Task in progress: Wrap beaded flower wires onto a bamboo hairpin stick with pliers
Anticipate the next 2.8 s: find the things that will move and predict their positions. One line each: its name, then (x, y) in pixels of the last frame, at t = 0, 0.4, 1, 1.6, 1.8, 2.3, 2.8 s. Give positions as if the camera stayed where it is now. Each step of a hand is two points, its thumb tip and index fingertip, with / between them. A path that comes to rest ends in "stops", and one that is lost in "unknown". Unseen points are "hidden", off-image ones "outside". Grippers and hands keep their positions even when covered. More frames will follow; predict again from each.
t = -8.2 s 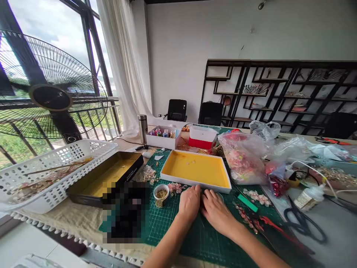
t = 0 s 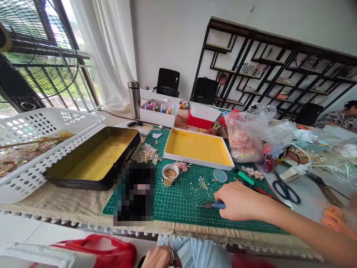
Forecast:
blue-handled pliers: (214, 205) (213, 204) (212, 205) (213, 208) (213, 208) (226, 209) (238, 210)
right hand: (228, 210)/(229, 211) (225, 208)/(225, 209) (226, 208)/(223, 209) (225, 211)/(219, 208) (227, 212)/(222, 212) unknown

